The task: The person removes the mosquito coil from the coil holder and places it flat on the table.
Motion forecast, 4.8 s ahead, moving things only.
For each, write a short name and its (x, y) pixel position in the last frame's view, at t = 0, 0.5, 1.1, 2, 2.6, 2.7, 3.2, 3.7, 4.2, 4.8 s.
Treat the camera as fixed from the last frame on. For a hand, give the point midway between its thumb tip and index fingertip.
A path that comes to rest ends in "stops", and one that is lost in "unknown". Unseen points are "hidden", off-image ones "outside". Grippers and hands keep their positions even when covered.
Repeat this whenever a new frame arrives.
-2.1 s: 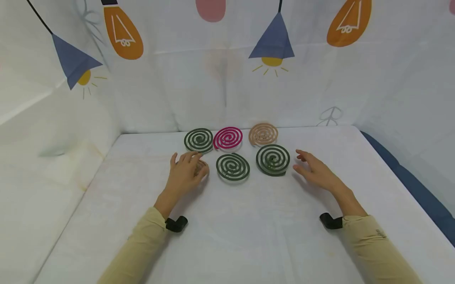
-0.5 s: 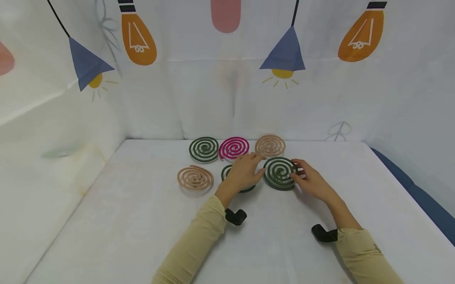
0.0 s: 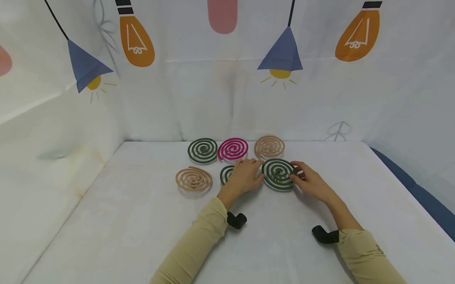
green mosquito coil: (279, 174) (278, 173) (278, 172) (280, 169) (275, 170) (275, 170) (272, 171) (270, 174) (267, 174) (265, 175)
left hand: (266, 169) (267, 169) (268, 169) (267, 164) (263, 163) (263, 163) (260, 164) (257, 165) (256, 166) (252, 166)
right hand: (294, 170) (293, 170) (293, 170) (295, 165) (292, 166) (291, 166) (289, 168) (285, 171) stops

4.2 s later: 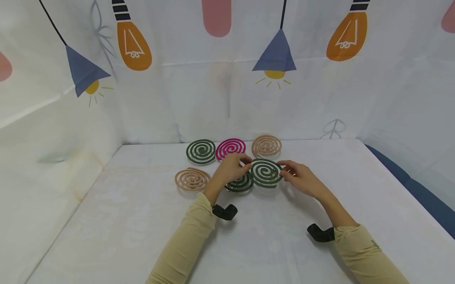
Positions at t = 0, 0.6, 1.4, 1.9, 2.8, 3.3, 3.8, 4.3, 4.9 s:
green mosquito coil: (265, 173) (263, 173) (255, 180) (251, 184) (243, 193) (242, 201) (242, 206) (242, 211) (241, 212)
left hand: (254, 165) (250, 165) (241, 171) (235, 174) (227, 184) (226, 191) (226, 198) (225, 205) (225, 206)
right hand: (281, 169) (279, 170) (270, 175) (265, 179) (259, 187) (257, 193) (257, 198) (257, 203) (255, 204)

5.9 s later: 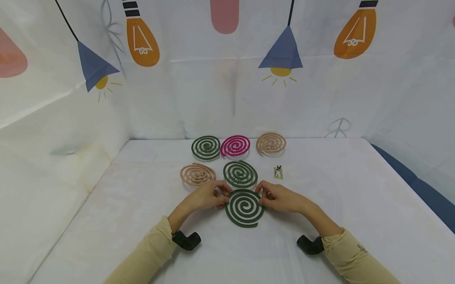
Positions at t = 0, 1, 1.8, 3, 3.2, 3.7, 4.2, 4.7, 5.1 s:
left hand: (230, 200) (229, 197) (228, 186) stops
right hand: (259, 200) (259, 199) (262, 181) (257, 174) stops

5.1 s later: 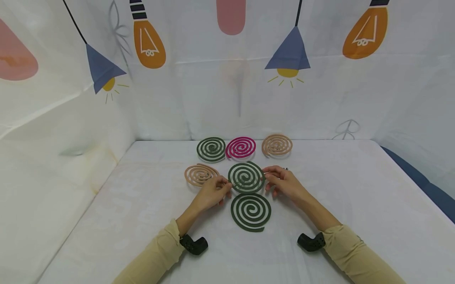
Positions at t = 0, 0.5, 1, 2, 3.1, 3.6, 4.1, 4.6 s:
green mosquito coil: (246, 177) (247, 178) (248, 182) (248, 186) (249, 196) (250, 201) (251, 205) (251, 207)
left hand: (232, 188) (231, 188) (232, 190) (230, 191) (232, 197) (232, 201) (232, 204) (231, 206)
right hand: (265, 175) (265, 176) (266, 177) (266, 185) (266, 192) (269, 196) (270, 200) (271, 201)

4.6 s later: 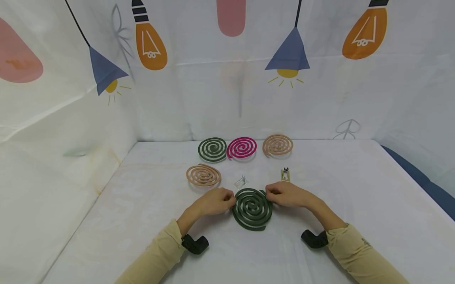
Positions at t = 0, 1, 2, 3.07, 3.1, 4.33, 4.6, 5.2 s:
left hand: (232, 206) (231, 207) (232, 207) (201, 173) (199, 172) (192, 170) (194, 173) (193, 176)
right hand: (272, 200) (273, 203) (273, 203) (269, 190) (268, 190) (222, 176) (218, 174) (215, 175)

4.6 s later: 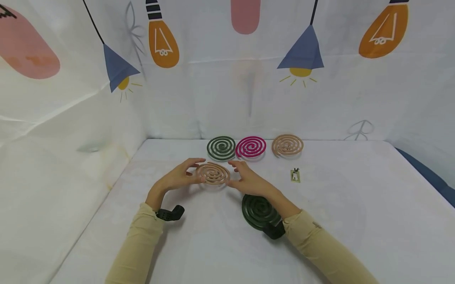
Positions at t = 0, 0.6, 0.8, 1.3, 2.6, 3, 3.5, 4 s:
tan mosquito coil: (213, 174) (213, 174) (213, 174) (212, 174) (216, 174) (219, 177) (224, 181) (229, 183)
left hand: (204, 171) (202, 175) (202, 175) (202, 173) (203, 167) (207, 171) (214, 174) (218, 176)
right hand: (228, 173) (224, 174) (224, 175) (221, 175) (224, 176) (232, 174) (238, 175) (244, 177)

